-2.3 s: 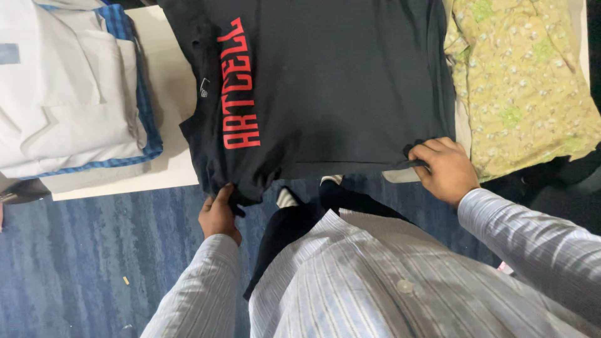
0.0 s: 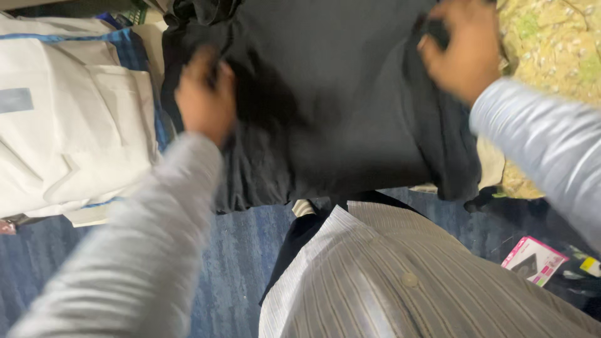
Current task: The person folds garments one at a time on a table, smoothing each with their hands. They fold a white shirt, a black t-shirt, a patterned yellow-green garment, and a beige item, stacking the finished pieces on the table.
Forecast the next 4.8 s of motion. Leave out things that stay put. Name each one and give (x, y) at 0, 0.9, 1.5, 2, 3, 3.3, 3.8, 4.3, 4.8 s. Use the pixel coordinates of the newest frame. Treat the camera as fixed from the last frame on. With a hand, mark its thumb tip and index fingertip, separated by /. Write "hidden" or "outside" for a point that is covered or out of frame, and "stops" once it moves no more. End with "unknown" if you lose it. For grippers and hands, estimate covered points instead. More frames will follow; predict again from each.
black t-shirt with red lettering: (329, 99) (328, 100) (332, 101) (329, 112) (327, 89) (335, 84) (325, 84) (330, 87) (327, 94)
left hand: (225, 56)/(210, 38) (226, 176)/(226, 181) (226, 176)/(224, 185) (216, 189)/(209, 184) (242, 135)/(225, 146) (243, 132)/(237, 137) (211, 163)/(194, 163) (202, 167)/(197, 170) (182, 176)/(188, 175)

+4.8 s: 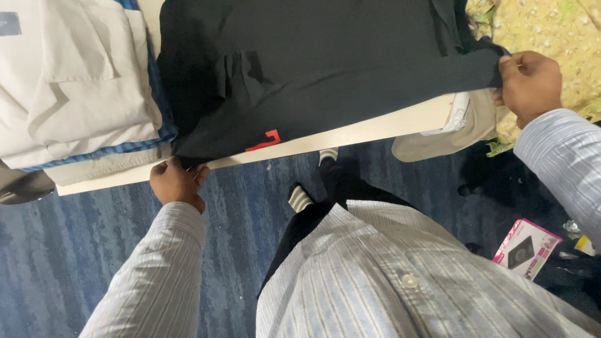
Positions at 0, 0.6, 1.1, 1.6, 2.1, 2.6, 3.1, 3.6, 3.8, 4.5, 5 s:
black t-shirt with red lettering: (319, 66) (323, 76) (328, 80) (328, 82) (322, 89) (326, 83) (324, 86) (320, 113) (321, 118) (324, 112) (324, 112)
left hand: (174, 159)/(180, 159) (245, 150)/(234, 143) (302, 116)/(299, 102) (296, 124)/(290, 109) (312, 141)/(303, 104) (267, 71)/(264, 41) (256, 32)/(255, 22) (281, 122)/(280, 110) (281, 120)/(277, 111) (216, 65)/(205, 42) (205, 98)/(210, 89)
right hand: (495, 47)/(491, 53) (414, 96)/(418, 87) (445, 93)/(454, 74) (440, 61)/(442, 51) (431, 73)/(454, 37) outside outside (458, 94)/(455, 87) (462, 95)/(456, 83) (385, 45)/(378, 16) (414, 33)/(419, 35)

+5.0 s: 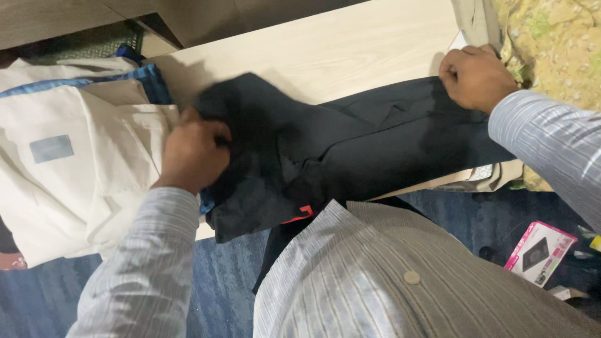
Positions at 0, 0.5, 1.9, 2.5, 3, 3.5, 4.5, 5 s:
black t-shirt with red lettering: (343, 150) (349, 147) (344, 109) (340, 109) (342, 109) (352, 104) (356, 106) (360, 103)
left hand: (225, 144)/(230, 134) (217, 129)/(216, 119) (225, 96)/(212, 86) (270, 170)/(252, 177) (283, 200)/(287, 195) (246, 152)/(239, 146) (257, 176)/(257, 162) (262, 161)/(258, 157)
right hand: (432, 66)/(437, 68) (449, 81)/(448, 56) (421, 54)/(424, 49) (436, 86)/(432, 71) (382, 115)/(379, 109) (292, 154)/(299, 138) (303, 160)/(304, 155) (288, 161)/(292, 150)

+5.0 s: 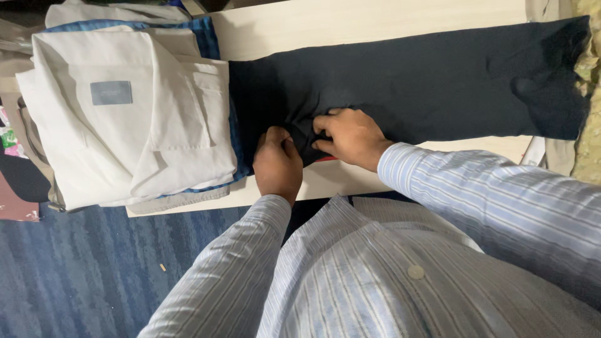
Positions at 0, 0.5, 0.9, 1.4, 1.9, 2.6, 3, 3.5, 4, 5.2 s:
black t-shirt with red lettering: (399, 91) (402, 92) (398, 92) (398, 94) (396, 89) (374, 99) (369, 103) (364, 106) stops
left hand: (290, 140)/(286, 135) (281, 134)/(285, 126) (294, 129)/(281, 116) (275, 171)/(277, 144) (277, 124)/(268, 111) (279, 92)/(243, 62) (309, 127)/(289, 92) (351, 130)/(336, 90) (348, 135)/(331, 93) (355, 134)/(347, 90)
right hand: (316, 143)/(321, 133) (307, 139)/(309, 112) (304, 124)/(310, 113) (337, 144)/(329, 136) (343, 130)/(346, 127) (399, 126)/(397, 122) (407, 133)/(428, 87) (439, 111)/(445, 84) (489, 89)/(498, 72) (495, 129)/(517, 133)

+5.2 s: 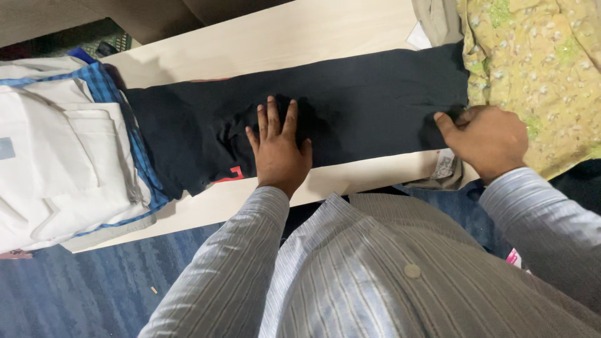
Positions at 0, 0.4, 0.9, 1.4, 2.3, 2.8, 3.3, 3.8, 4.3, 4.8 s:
black t-shirt with red lettering: (305, 115) (307, 116) (303, 114) (301, 113) (253, 122) (261, 112) (329, 105) (277, 106) (264, 118) (271, 119)
left hand: (305, 143)/(289, 102) (308, 151)/(295, 109) (309, 154)/(297, 108) (313, 152)/(302, 109) (281, 104)/(289, 115) (280, 126)/(273, 117) (255, 143)/(238, 129) (259, 96)/(290, 99) (229, 131)/(224, 122) (239, 148)/(230, 143)
right hand: (442, 122)/(466, 124) (432, 105)/(468, 105) (416, 118)/(423, 111) (422, 102)/(439, 88) (323, 133)/(337, 106) (355, 117)/(364, 111) (430, 83)/(438, 79) (313, 134)/(312, 103) (330, 137)/(331, 129) (319, 124)/(326, 120)

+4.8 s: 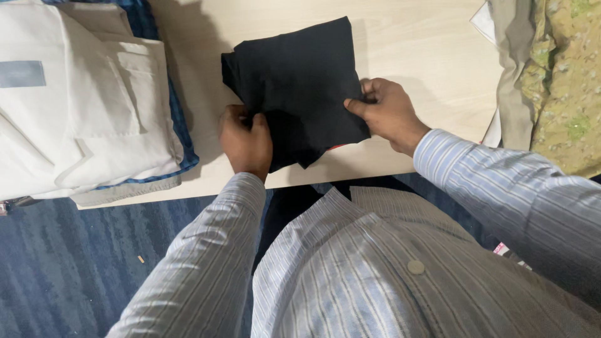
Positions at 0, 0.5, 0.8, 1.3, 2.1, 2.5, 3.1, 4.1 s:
black t-shirt with red lettering: (296, 92) (302, 103) (301, 107) (316, 103) (310, 102) (313, 105) (316, 109) (329, 68)
left hand: (258, 119)/(248, 113) (294, 121)/(285, 100) (318, 130)/(288, 91) (332, 166)/(303, 94) (258, 120)/(241, 125) (259, 112)/(254, 119) (256, 105)/(243, 105) (266, 102)/(276, 110)
right hand: (347, 103)/(352, 100) (353, 131)/(362, 132) (371, 74)/(370, 47) (381, 80)/(379, 83) (353, 110)/(366, 79) (357, 119)/(370, 84) (356, 127)/(365, 104) (350, 109)/(360, 101)

